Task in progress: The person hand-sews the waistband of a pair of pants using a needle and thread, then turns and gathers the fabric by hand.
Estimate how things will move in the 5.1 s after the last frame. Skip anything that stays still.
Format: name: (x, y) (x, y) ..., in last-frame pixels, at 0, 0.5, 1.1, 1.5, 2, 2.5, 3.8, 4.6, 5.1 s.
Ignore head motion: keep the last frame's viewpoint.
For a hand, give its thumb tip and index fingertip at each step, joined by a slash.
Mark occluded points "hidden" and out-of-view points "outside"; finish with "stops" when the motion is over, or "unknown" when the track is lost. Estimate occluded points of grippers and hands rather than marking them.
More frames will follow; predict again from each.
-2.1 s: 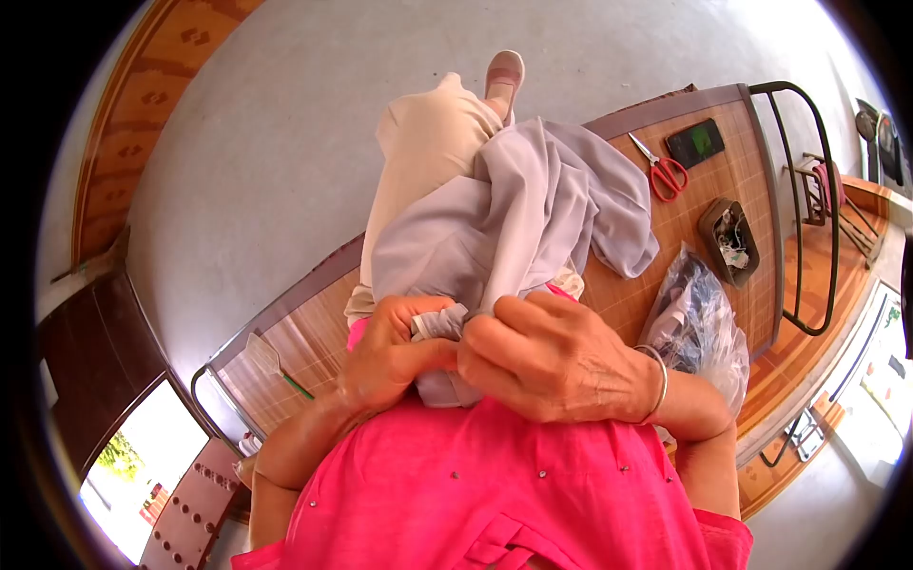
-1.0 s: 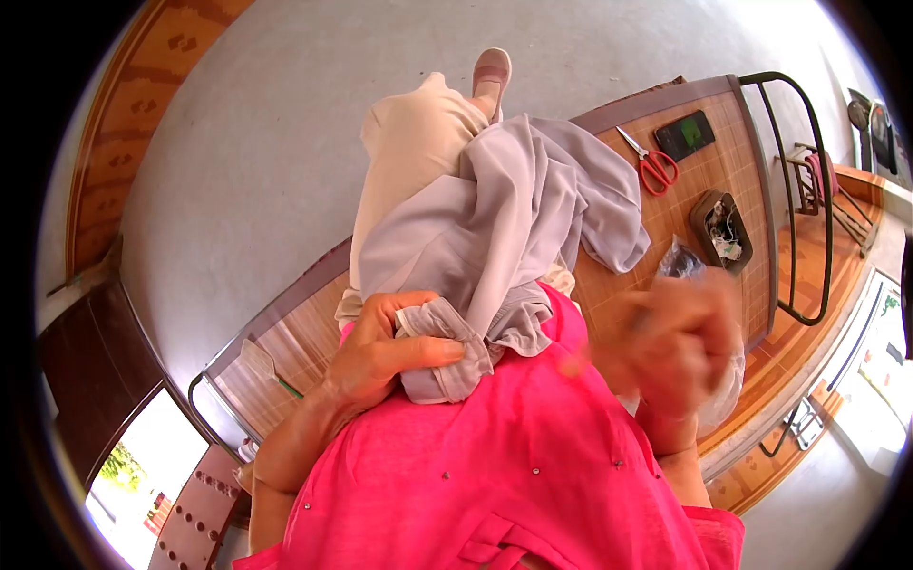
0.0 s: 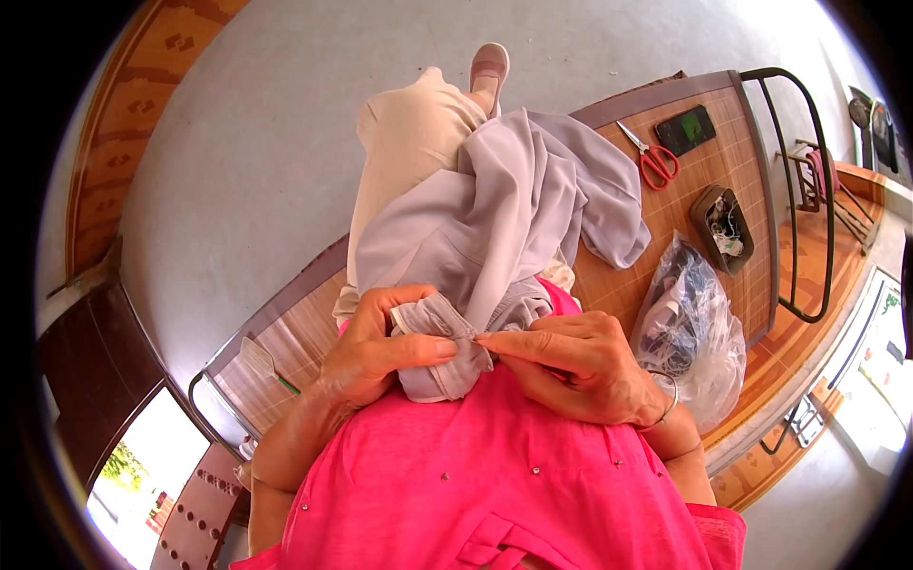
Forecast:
sewing needle with thread: (472, 339) (474, 339) (474, 338) (472, 339) (468, 342) (470, 345) (469, 346) (652, 353) (865, 337)
left hand: (445, 349)/(450, 324) (444, 342)/(454, 314) (451, 352)/(456, 330) (438, 343)/(433, 296) (441, 345)/(455, 332) (442, 350)/(460, 331) (473, 354)/(479, 337) (475, 362)/(483, 345) (463, 352)/(479, 335)
right hand: (519, 366)/(488, 335) (505, 357)/(485, 331) (502, 354)/(467, 322) (492, 352)/(464, 322) (498, 356)/(462, 330) (495, 352)/(465, 334) (511, 346)/(510, 328) (444, 330)/(454, 319) (798, 399)/(774, 397)

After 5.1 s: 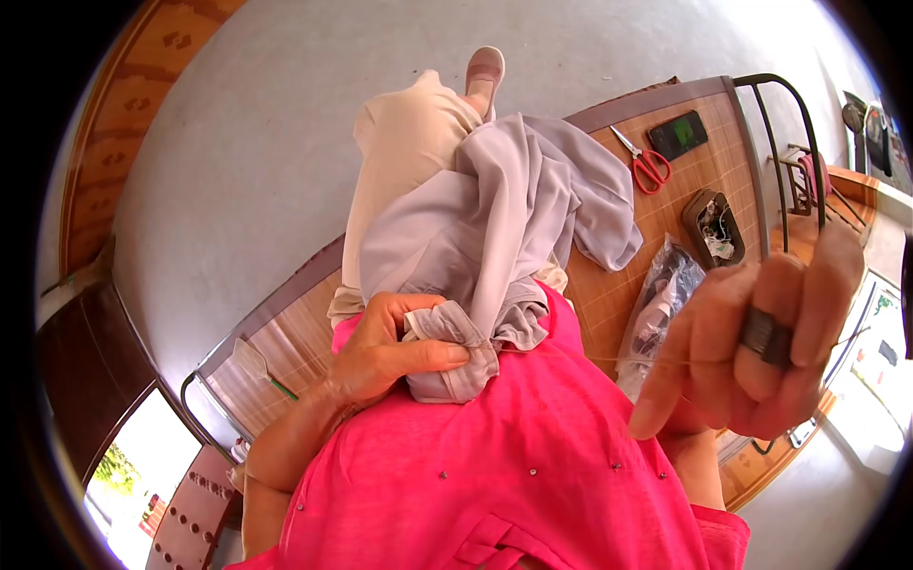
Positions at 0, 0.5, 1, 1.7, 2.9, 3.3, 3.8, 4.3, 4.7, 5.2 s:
sewing needle with thread: (852, 336) (504, 353) (480, 353) (480, 350) (476, 344) (474, 345) (472, 347) (473, 346) (467, 350) (459, 355)
left hand: (461, 355)/(477, 338) (447, 362)/(464, 323) (448, 358)/(465, 325) (455, 365)/(466, 336) (432, 339)/(438, 292) (448, 349)/(461, 320) (444, 347)/(462, 325) (442, 350)/(460, 331) (442, 352)/(458, 331) (446, 356)/(450, 312)
right hand: (788, 395)/(765, 393) (528, 363)/(520, 342) (515, 372)/(493, 349) (520, 371)/(493, 348) (513, 361)/(489, 339) (512, 363)/(487, 340) (511, 365)/(484, 344) (514, 363)/(478, 338) (505, 361)/(470, 342) (490, 362)/(477, 350)

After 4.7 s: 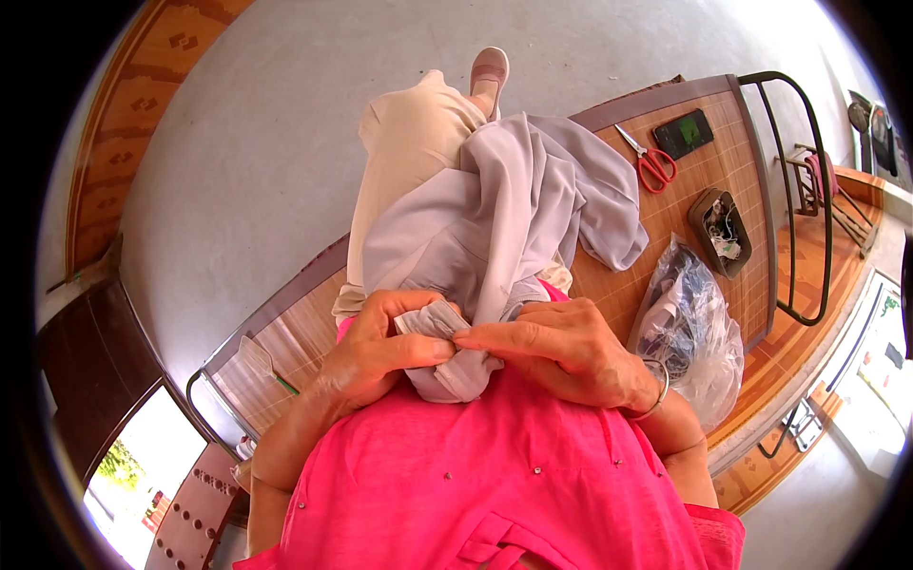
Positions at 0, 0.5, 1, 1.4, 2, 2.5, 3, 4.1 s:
left hand: (442, 345)/(459, 324) (445, 349)/(451, 306) (461, 357)/(468, 328) (466, 350)/(476, 325) (461, 347)/(474, 325) (451, 355)/(462, 322) (454, 357)/(465, 322) (448, 351)/(469, 323)
right hand: (505, 355)/(468, 334) (489, 354)/(476, 342) (495, 361)/(489, 338) (505, 371)/(509, 349) (688, 463)/(677, 471) (518, 369)/(495, 345) (523, 365)/(487, 342) (512, 360)/(489, 341)

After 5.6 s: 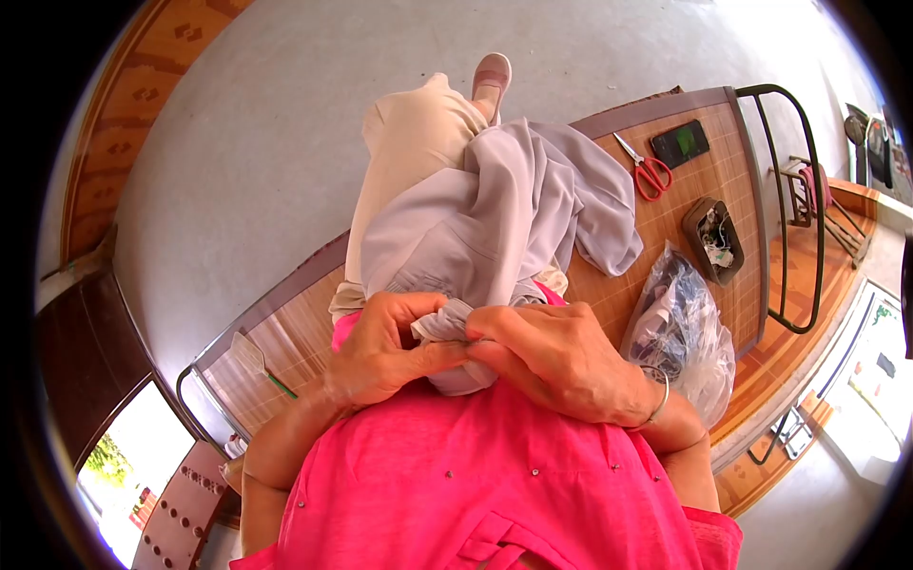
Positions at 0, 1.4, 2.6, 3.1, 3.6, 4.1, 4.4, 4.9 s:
sewing needle with thread: (464, 342) (493, 338) (483, 350) (482, 352) (496, 323) (467, 360) (486, 342) (486, 327)
right hand: (491, 355)/(482, 333) (521, 346)/(508, 327) (532, 369)/(499, 346) (528, 366)/(498, 342) (527, 326)/(515, 315) (493, 354)/(487, 353) (506, 333)/(496, 344) (510, 305)/(491, 322)

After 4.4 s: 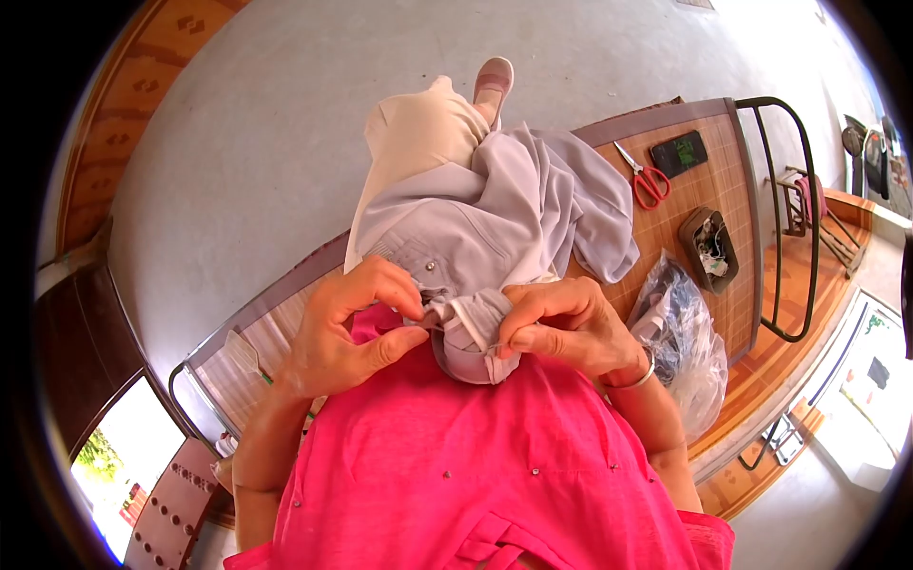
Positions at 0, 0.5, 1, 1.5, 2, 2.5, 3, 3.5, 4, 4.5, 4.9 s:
light gray pants: (489, 238) (490, 237) (451, 231) (455, 241) (470, 245) (477, 245) (477, 242) (483, 238) stops
sewing needle with thread: (492, 349) (493, 334) (465, 365) (433, 400) (511, 308) (457, 352) (550, 386) (468, 338) (452, 338) stops
left hand: (419, 340)/(414, 314) (422, 386)/(425, 356) (423, 374)/(429, 308) (393, 343)/(363, 284) (404, 353)/(391, 334) (419, 358)/(406, 336) (416, 353)/(407, 335) (421, 348)/(410, 331) (422, 349)/(417, 324) (420, 349)/(429, 324) (421, 345)/(434, 322)
right hand: (512, 341)/(501, 351) (517, 314)/(497, 329) (449, 399)/(434, 400) (452, 392)/(444, 397) (534, 313)/(529, 317) (498, 360)/(475, 342) (565, 382)/(568, 361) (521, 342)/(498, 324) (500, 344)/(475, 328) stops

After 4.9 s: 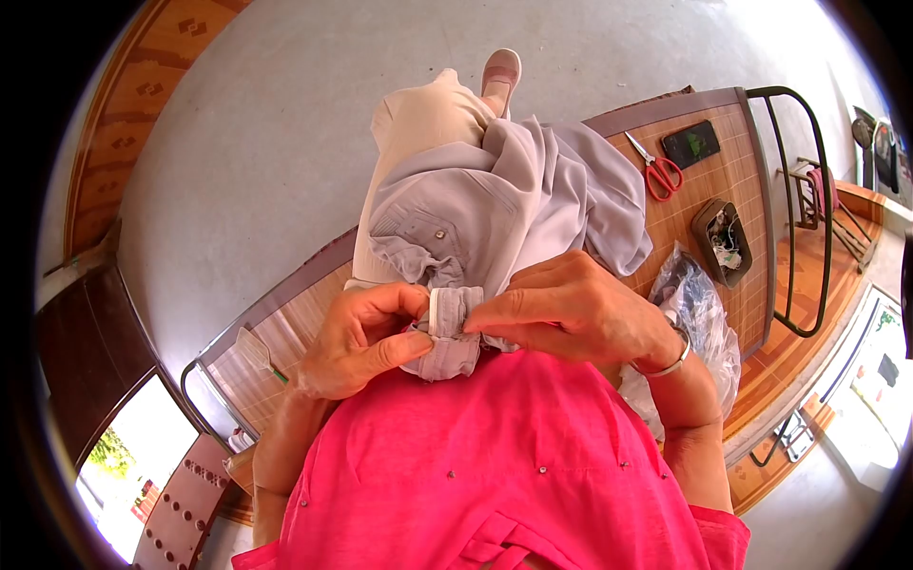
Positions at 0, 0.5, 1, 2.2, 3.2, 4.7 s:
sewing needle with thread: (461, 335) (460, 337) (458, 337) hidden (504, 339) (464, 336)
left hand: (428, 344)/(441, 319) (432, 340)/(455, 316) (434, 338)/(452, 320) (440, 328)/(443, 313) (443, 338)/(449, 321) (439, 345)/(451, 327)
right hand: (504, 336)/(479, 320) (488, 334)/(474, 327) (481, 344)/(478, 319) (484, 354)/(477, 344) (527, 347)/(521, 333) (496, 333)/(479, 324)

